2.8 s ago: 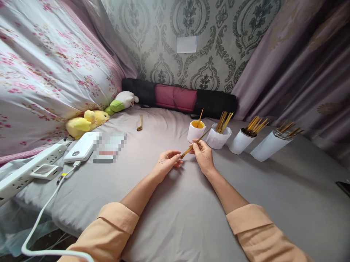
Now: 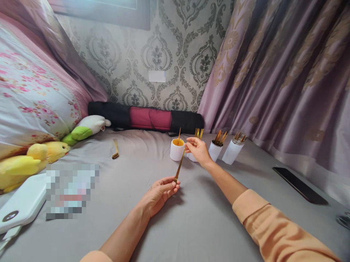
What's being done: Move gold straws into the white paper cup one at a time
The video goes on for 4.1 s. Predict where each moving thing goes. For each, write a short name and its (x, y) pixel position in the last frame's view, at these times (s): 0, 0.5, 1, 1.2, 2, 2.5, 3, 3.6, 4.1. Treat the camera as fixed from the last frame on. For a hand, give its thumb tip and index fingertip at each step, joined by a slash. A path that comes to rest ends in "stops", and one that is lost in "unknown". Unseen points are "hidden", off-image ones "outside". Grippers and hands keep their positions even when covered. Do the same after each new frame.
gold spoon-shaped straw: (181, 162) (181, 162) (185, 147) (188, 141) (189, 129) (186, 131) (184, 133) (182, 136) (181, 138)
left hand: (176, 184)/(177, 178) (176, 183)/(176, 178) (170, 177)/(173, 175) (166, 173)/(171, 174) stops
right hand: (186, 143)/(187, 140) (187, 141)/(187, 140) (194, 128)/(196, 127) (199, 122)/(200, 121) (198, 114)/(197, 113) (192, 119)/(191, 118) (188, 122)/(187, 121) (186, 126)/(184, 125) (184, 129)/(182, 127)

